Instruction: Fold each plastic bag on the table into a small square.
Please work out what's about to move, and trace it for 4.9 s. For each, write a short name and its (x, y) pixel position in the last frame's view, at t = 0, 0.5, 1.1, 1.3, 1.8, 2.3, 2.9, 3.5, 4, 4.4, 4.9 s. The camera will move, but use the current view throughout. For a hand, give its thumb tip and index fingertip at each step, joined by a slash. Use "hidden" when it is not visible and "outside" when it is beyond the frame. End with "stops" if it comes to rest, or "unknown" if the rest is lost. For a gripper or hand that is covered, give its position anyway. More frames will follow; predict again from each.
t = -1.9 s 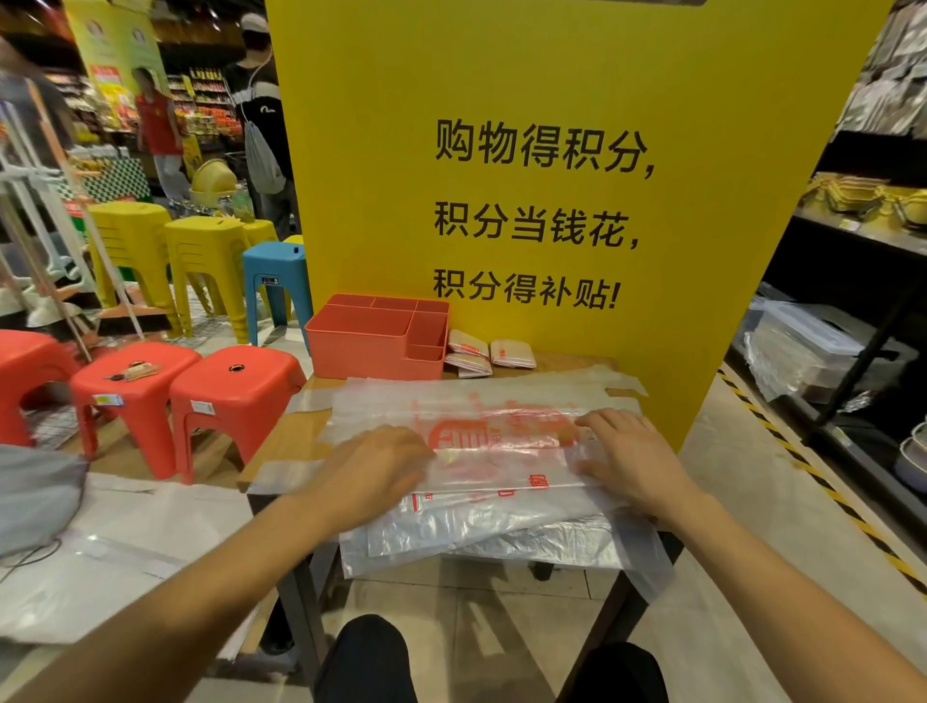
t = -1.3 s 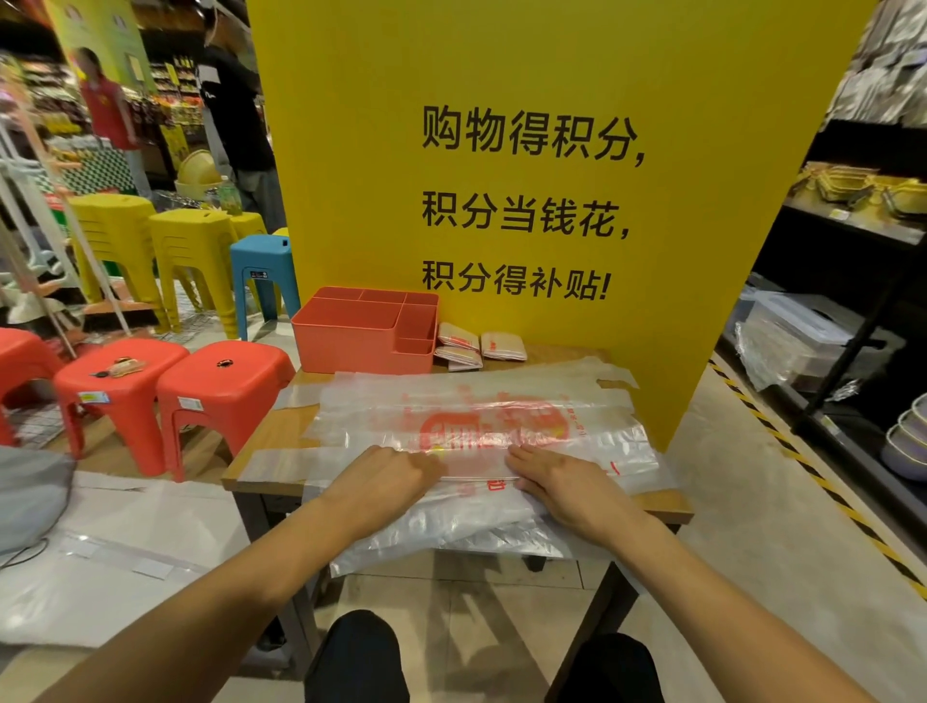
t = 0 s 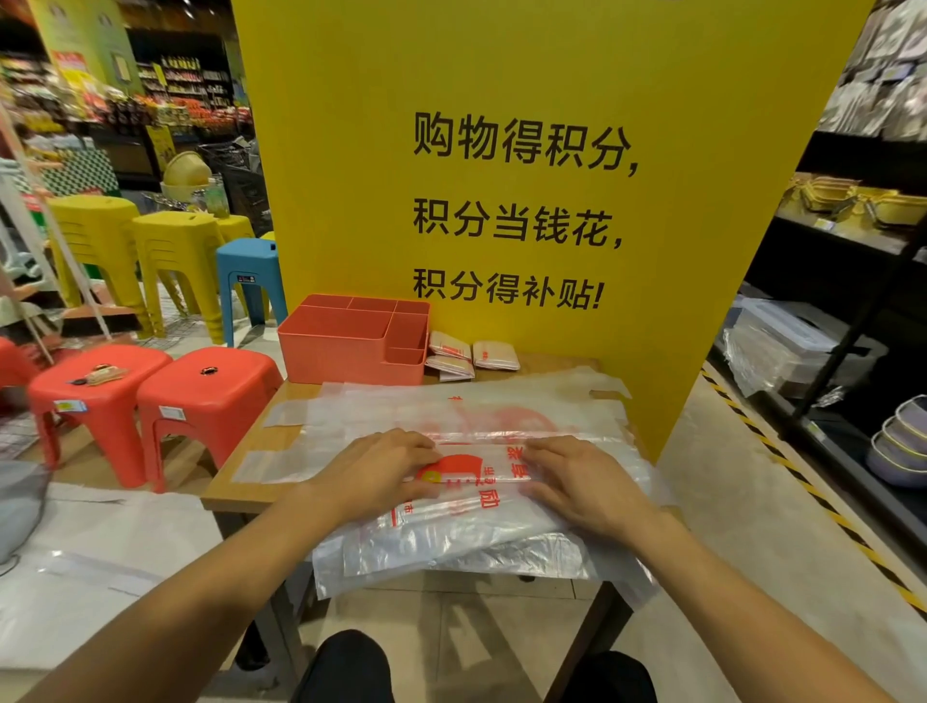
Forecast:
translucent plastic bag with red print: (475, 446) (481, 451) (473, 441) (473, 441) (479, 450) (481, 433) (482, 412) (476, 443) (458, 446) (453, 444) (448, 443)
left hand: (437, 484)/(441, 455) (419, 479)/(421, 469) (415, 446)/(429, 412) (435, 463)/(447, 433) (443, 461)/(437, 457) (440, 433)/(436, 418) (447, 413)/(454, 393) (466, 456)/(464, 419) (354, 445)/(348, 409) (289, 444)/(278, 414) (298, 489)/(300, 453)
right hand: (525, 481)/(525, 451) (535, 471)/(538, 463) (544, 439)/(549, 414) (526, 453)/(535, 443) (534, 464)/(537, 445) (529, 427)/(547, 416) (532, 443)/(528, 412) (489, 462)/(490, 430) (555, 463)/(558, 428) (568, 461)/(580, 429) (545, 446)/(555, 456)

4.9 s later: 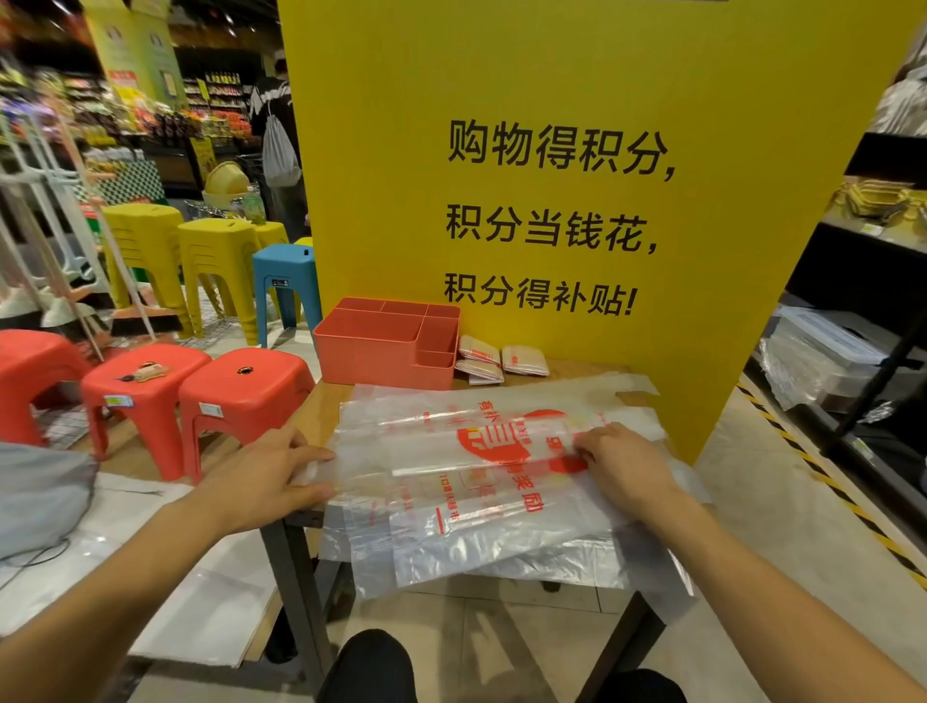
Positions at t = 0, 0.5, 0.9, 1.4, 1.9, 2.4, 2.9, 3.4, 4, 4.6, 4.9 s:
translucent plastic bag with red print: (478, 446) (459, 455) (503, 457) (571, 437) (592, 446) (584, 440) (584, 442) (585, 447) (575, 449) stops
left hand: (332, 487)/(334, 451) (319, 480)/(333, 477) (451, 444)/(454, 444) (524, 510)/(532, 458) (552, 500)/(550, 471) (554, 501)/(555, 460) (554, 491)/(550, 456) (553, 514)/(553, 501) (559, 509)/(557, 472) (561, 494)/(554, 474) (558, 487)/(554, 463)
right hand: (576, 453)/(586, 464) (444, 477)/(450, 444) (417, 499)/(447, 480) (542, 493)/(562, 470) (560, 522)/(578, 487) (557, 529)/(564, 495) (566, 524)/(564, 486) (577, 507)/(570, 501) (589, 509)/(575, 486) (582, 501)/(578, 497) (585, 491)/(597, 477)

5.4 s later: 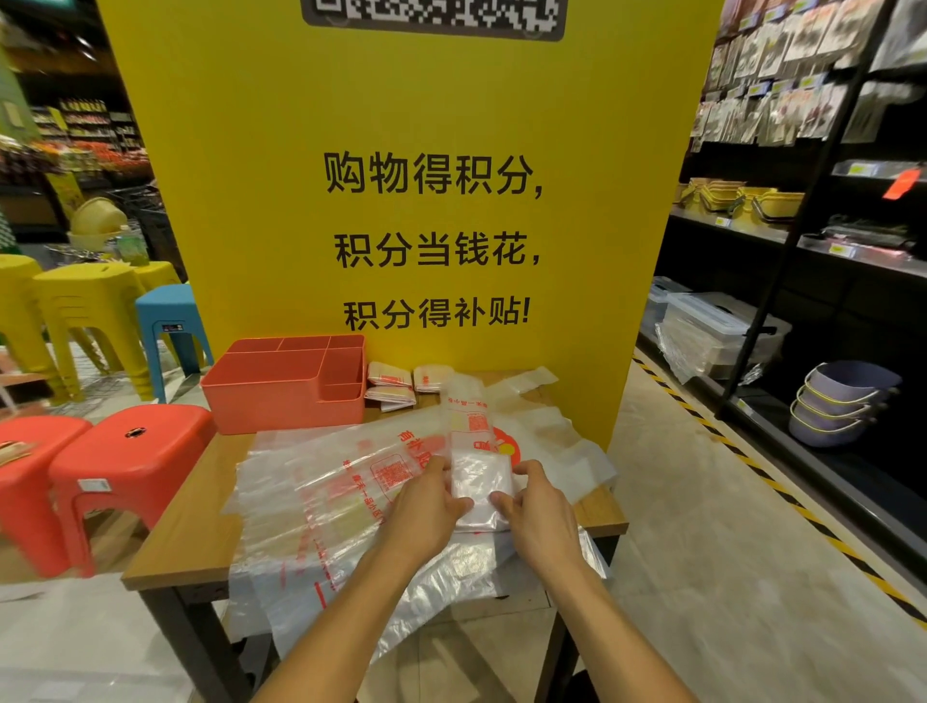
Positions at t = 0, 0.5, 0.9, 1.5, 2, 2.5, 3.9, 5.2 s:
translucent plastic bag with red print: (478, 464) (477, 460) (474, 464) (472, 462) (479, 463) (482, 459) (470, 457) (467, 441)
left hand: (472, 500)/(460, 470) (463, 484)/(454, 458) (459, 489)/(454, 450) (481, 524)/(473, 470) (472, 524)/(474, 479) (466, 491)/(480, 477) (460, 478)/(464, 452) (457, 466)/(456, 438)
right hand: (492, 492)/(511, 471) (490, 491)/(513, 467) (483, 493)/(508, 475) (486, 492)/(505, 474) (498, 479)/(495, 453) (492, 521)/(492, 473) (482, 465)/(490, 457) (483, 456)/(479, 449)

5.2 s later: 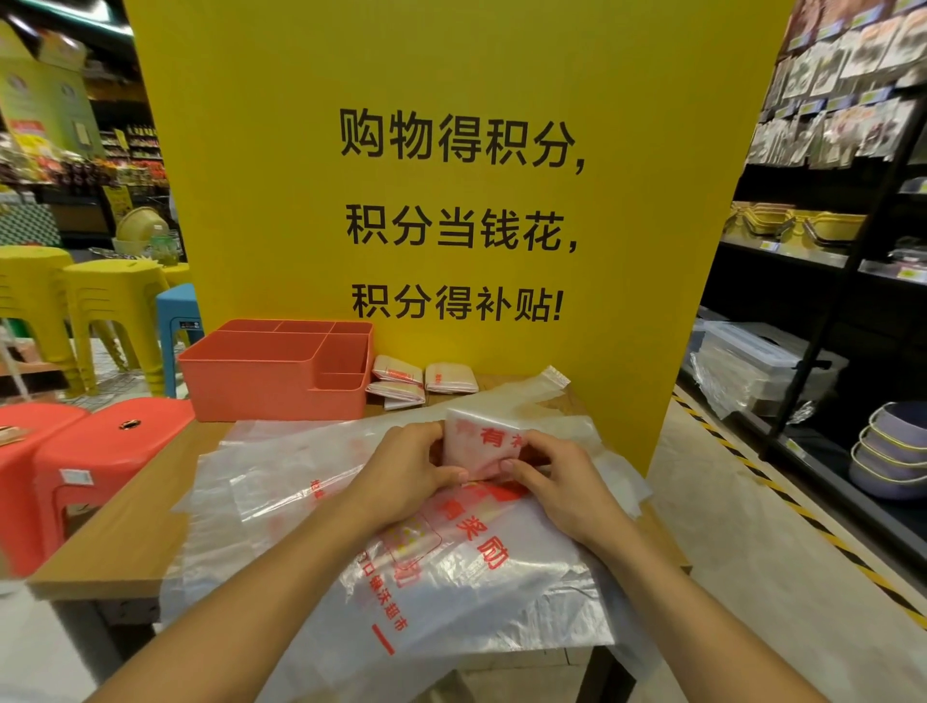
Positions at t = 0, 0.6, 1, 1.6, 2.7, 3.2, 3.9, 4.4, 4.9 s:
translucent plastic bag with red print: (482, 445) (473, 441) (470, 448) (469, 457) (494, 378) (497, 370) (504, 374) (508, 383) (498, 381)
left hand: (468, 475)/(469, 441) (464, 457)/(438, 455) (464, 464)/(455, 427) (459, 460)/(465, 429) (458, 465)/(459, 427) (461, 469)/(470, 427) stops
right hand: (502, 465)/(496, 456) (496, 456)/(498, 455) (483, 449)/(483, 417) (480, 463)/(479, 436) (522, 385)/(496, 367) (515, 368)/(506, 360) (536, 375)/(522, 363) (526, 397)/(522, 382) (509, 395)/(512, 380)

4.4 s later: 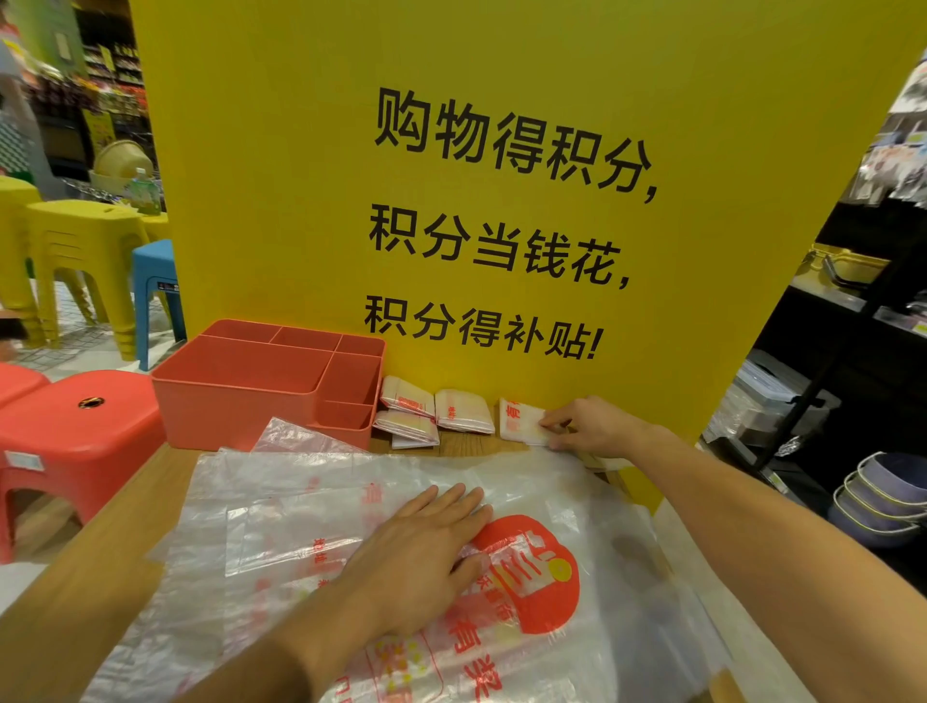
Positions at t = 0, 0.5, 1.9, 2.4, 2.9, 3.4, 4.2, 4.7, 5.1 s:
translucent plastic bag with red print: (456, 587) (456, 587) (447, 578) (430, 569) (438, 564) (435, 568) (437, 569) (437, 569) (440, 560)
left hand: (490, 549)/(499, 491) (489, 551)/(497, 492) outside/(430, 678) outside/(414, 621) outside/(412, 654) outside outside (227, 680)/(196, 695) (203, 662)/(200, 624)
right hand: (549, 444)/(544, 422) (530, 439)/(532, 418) outside/(541, 579) outside/(502, 638) outside/(515, 654) outside/(526, 666) (606, 661)/(592, 639) (662, 631)/(663, 627) (714, 625)/(707, 599)

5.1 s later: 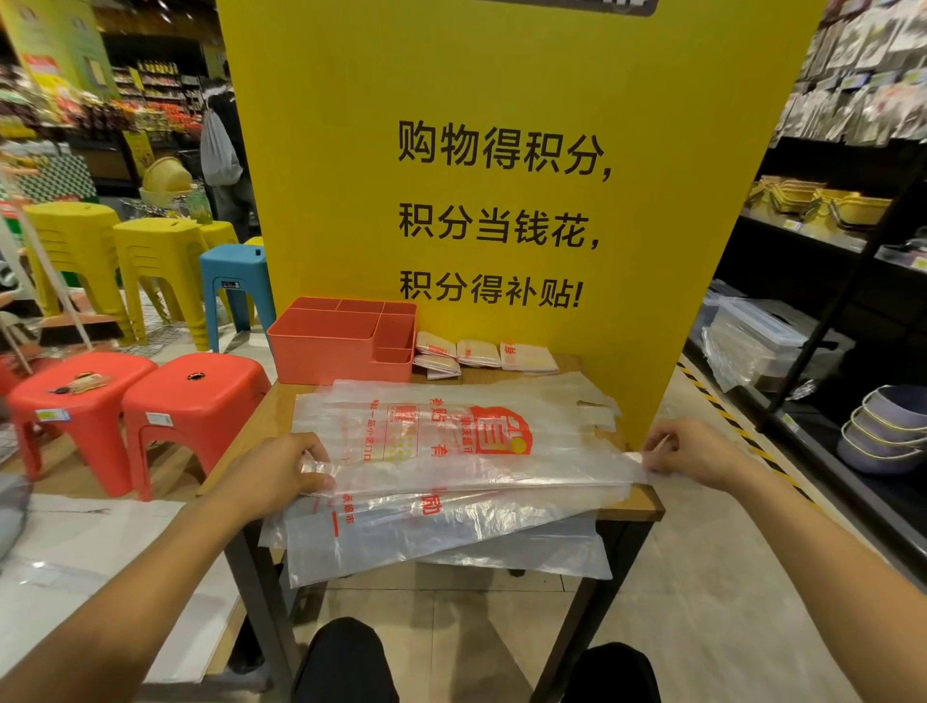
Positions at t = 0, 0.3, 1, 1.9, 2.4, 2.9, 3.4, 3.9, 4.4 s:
left hand: (331, 481)/(326, 462) (347, 477)/(391, 459) (413, 504)/(434, 472) (352, 514)/(355, 478) (343, 474)/(348, 475) (341, 458)/(348, 437) (429, 479)/(441, 453) (413, 451)/(425, 434) (417, 462)/(429, 439)
right hand: (648, 469)/(646, 455) (572, 467)/(560, 448) (463, 510)/(461, 471) (564, 499)/(568, 477) (579, 461)/(576, 466) (586, 464)/(570, 444) (490, 485)/(486, 465) (520, 455)/(521, 444) (518, 458)/(516, 438)

